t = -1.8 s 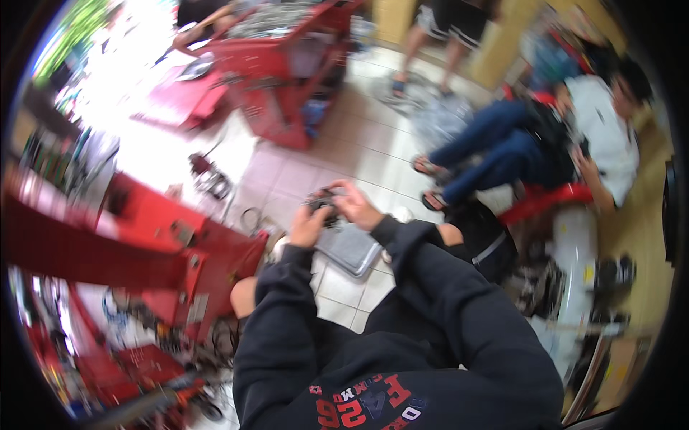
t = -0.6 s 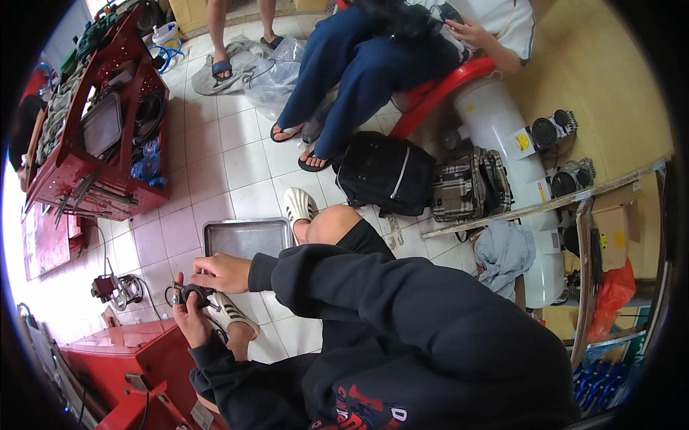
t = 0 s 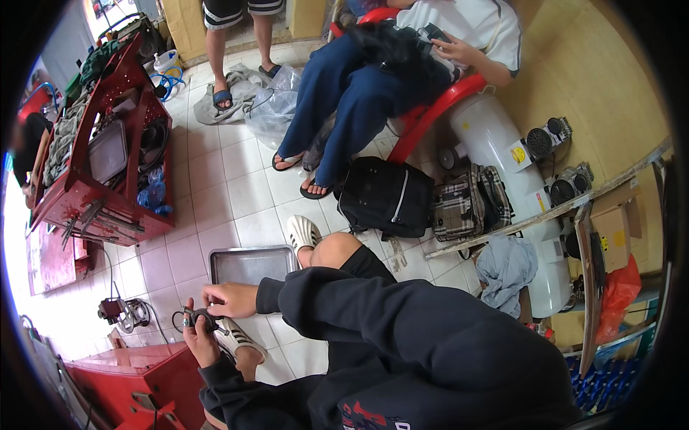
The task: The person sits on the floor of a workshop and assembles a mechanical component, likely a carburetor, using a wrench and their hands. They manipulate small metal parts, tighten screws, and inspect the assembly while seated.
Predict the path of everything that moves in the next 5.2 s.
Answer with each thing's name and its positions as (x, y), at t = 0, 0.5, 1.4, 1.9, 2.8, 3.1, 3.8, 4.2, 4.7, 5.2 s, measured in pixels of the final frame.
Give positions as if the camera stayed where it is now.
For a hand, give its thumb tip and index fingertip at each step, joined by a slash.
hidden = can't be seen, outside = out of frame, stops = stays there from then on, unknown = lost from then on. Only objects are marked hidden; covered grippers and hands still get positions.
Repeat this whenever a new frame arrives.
metal puller assembly with gear, ring and bolts: (202, 320) (206, 310) (225, 310) (247, 301) (260, 306) (264, 284) (234, 282) (238, 299) (237, 305) (236, 309)
small metal pin: hidden hidden (230, 276) (247, 270) hidden hidden (227, 255) (232, 267) stops
left hand: (200, 316)/(191, 299) (204, 307)/(197, 292) (215, 310)/(211, 296) (235, 306)/(231, 289) (249, 302)/(254, 287) (264, 302)/(263, 285) (208, 297)/(224, 293) (213, 315)/(229, 322) (219, 326)/(239, 330) (216, 324)/(237, 328)
right hand: (204, 303)/(214, 307) (211, 303)/(213, 302) (230, 267)/(232, 283) (249, 265)/(250, 276) (244, 287)/(246, 280) (246, 258)/(255, 255) (227, 246)/(232, 263) (233, 258)/(235, 276) stops

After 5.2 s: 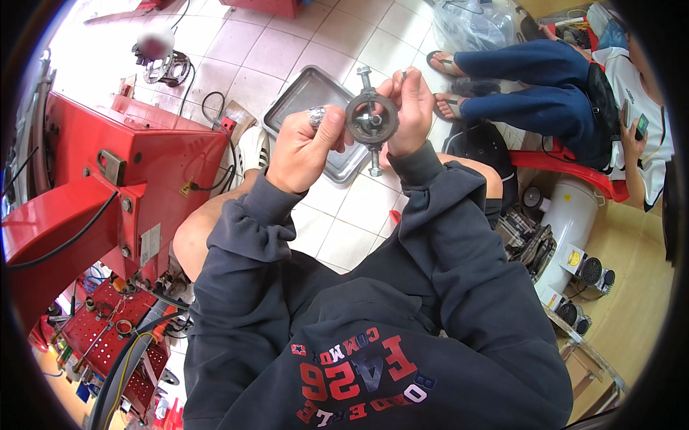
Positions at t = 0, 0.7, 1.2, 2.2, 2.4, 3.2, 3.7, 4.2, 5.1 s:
metal puller assembly with gear, ring and bolts: (371, 119) (352, 117) (286, 82) (314, 86) (318, 96) (314, 94) (312, 97) (312, 88) (313, 90)
small metal pin: (404, 75) (355, 111) (338, 125) (360, 142) hidden hidden hidden hidden hidden
left hand: (340, 112)/(346, 139) (337, 118)/(347, 116) (283, 90)/(278, 92) (320, 91)/(308, 102) (326, 101)/(317, 108) (320, 110)/(306, 105) (322, 118)/(304, 108) (304, 102)/(301, 99) (310, 105)/(304, 104)
right hand: (421, 71)/(396, 86) (369, 84)/(348, 95) (335, 125)/(336, 128) (362, 47)/(350, 51) (340, 95)/(338, 89) (335, 96)/(328, 101) (334, 98)/(329, 96) (327, 114)/(325, 83) (332, 111)/(327, 84)

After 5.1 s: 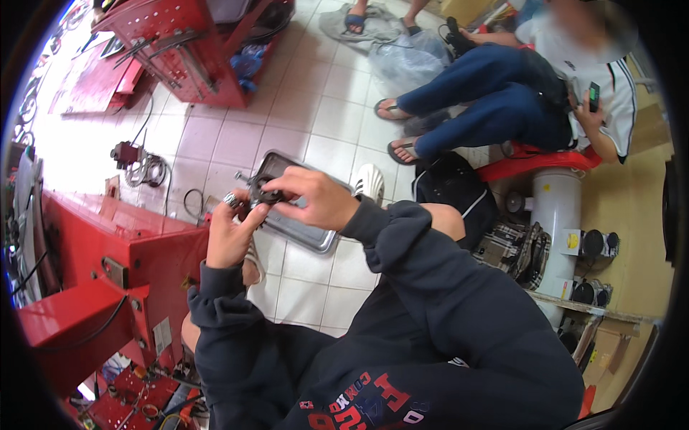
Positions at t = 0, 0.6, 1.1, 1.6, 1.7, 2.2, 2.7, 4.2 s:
metal puller assembly with gear, ring and bolts: (262, 193) (265, 191) (265, 191) (269, 194) (269, 193) (267, 191) (278, 202) (283, 212)
left hand: (264, 206)/(260, 205) (267, 205)/(261, 205) (269, 205)/(262, 204) (271, 204)/(266, 199) (271, 204)/(266, 199) (270, 204)/(266, 201) (281, 226)/(266, 216) (285, 242)/(278, 222)
right hand: (280, 209)/(269, 188) (284, 208)/(272, 184) (285, 205)/(279, 186) (281, 204)/(275, 187) (283, 204)/(276, 189) (280, 204)/(282, 186) (282, 185)/(282, 185) (295, 216)/(282, 208)

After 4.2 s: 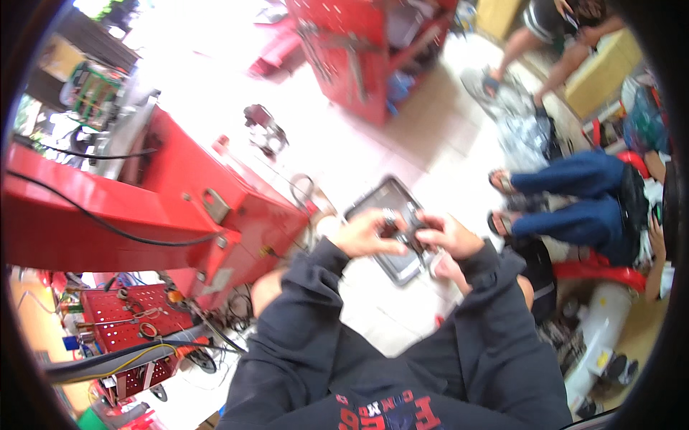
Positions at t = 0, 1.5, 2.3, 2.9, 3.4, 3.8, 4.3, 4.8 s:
metal puller assembly with gear, ring and bolts: (410, 229) (405, 216) (424, 213) (448, 200) (446, 213) (412, 223) (412, 206) (424, 207)
small metal bolt: hidden hidden (400, 193) (391, 248) (405, 239) stops
left hand: (402, 254)/(403, 236) (405, 223)/(405, 217) (392, 193)/(393, 191) (390, 246)/(389, 249) (396, 208)/(398, 212) (407, 195)/(419, 215) (375, 177)/(387, 198) (376, 187)/(413, 197)
right hand: (418, 237)/(409, 226) (420, 207)/(407, 202) (434, 197)/(427, 193) (457, 183)/(449, 182) (450, 196)/(444, 194) (418, 209)/(417, 213) (420, 224)/(425, 240) (422, 214)/(430, 199)

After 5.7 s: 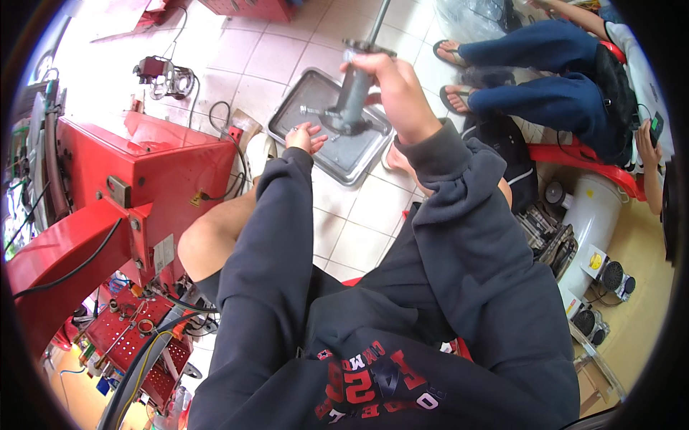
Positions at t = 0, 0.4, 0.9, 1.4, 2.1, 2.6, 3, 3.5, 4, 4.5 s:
metal puller assembly with gear, ring and bolts: (355, 88) (358, 76) (345, 81) (351, 86) (338, 95) (342, 90) (345, 89) (341, 90) (345, 95) (346, 94)
left hand: (307, 124)/(308, 124) (317, 115)/(324, 98) (298, 96)/(305, 111) (305, 103)/(315, 102) (283, 97)/(300, 106) (294, 99)/(302, 92) (294, 97)/(305, 95) (309, 103)/(314, 92) (310, 110)/(307, 104) (311, 112)/(309, 110)
right hand: (360, 54)/(350, 76) (358, 40)/(345, 64) (334, 53)/(337, 74) (346, 46)/(336, 73) (331, 59)/(322, 91) (336, 55)/(325, 85) (342, 54)/(331, 85) (343, 53)/(331, 87) (342, 57)/(331, 88) (338, 60)/(328, 88)

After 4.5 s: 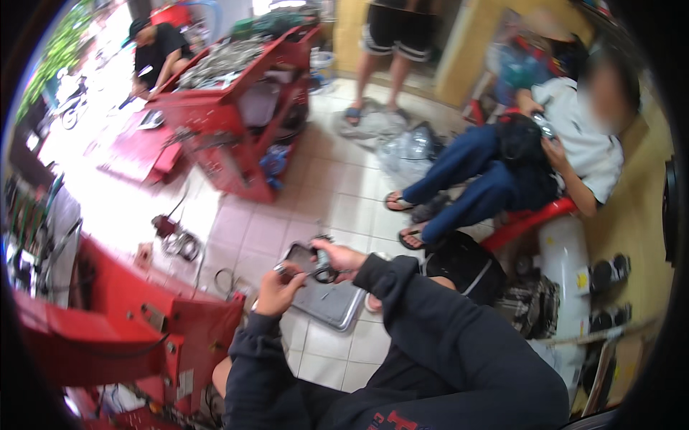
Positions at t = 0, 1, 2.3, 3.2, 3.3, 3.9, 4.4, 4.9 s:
metal puller assembly with gear, ring and bolts: (323, 261) (323, 260) (330, 274) (334, 265) (332, 265) (323, 264) (328, 258) (328, 257)
left hand: (303, 275)/(302, 275) (300, 272)/(301, 279) (312, 288)/(311, 289) (316, 279)/(314, 292) (314, 277)/(312, 295) (301, 272)/(302, 290) (299, 268)/(301, 289) (308, 274)/(307, 281)
right hand: (314, 239)/(311, 259) (314, 239)/(316, 261) (323, 258)/(321, 276) (321, 265)/(325, 264) (320, 266)/(324, 263) (313, 262)/(319, 263) (316, 253)/(316, 256) (318, 249)/(321, 255)

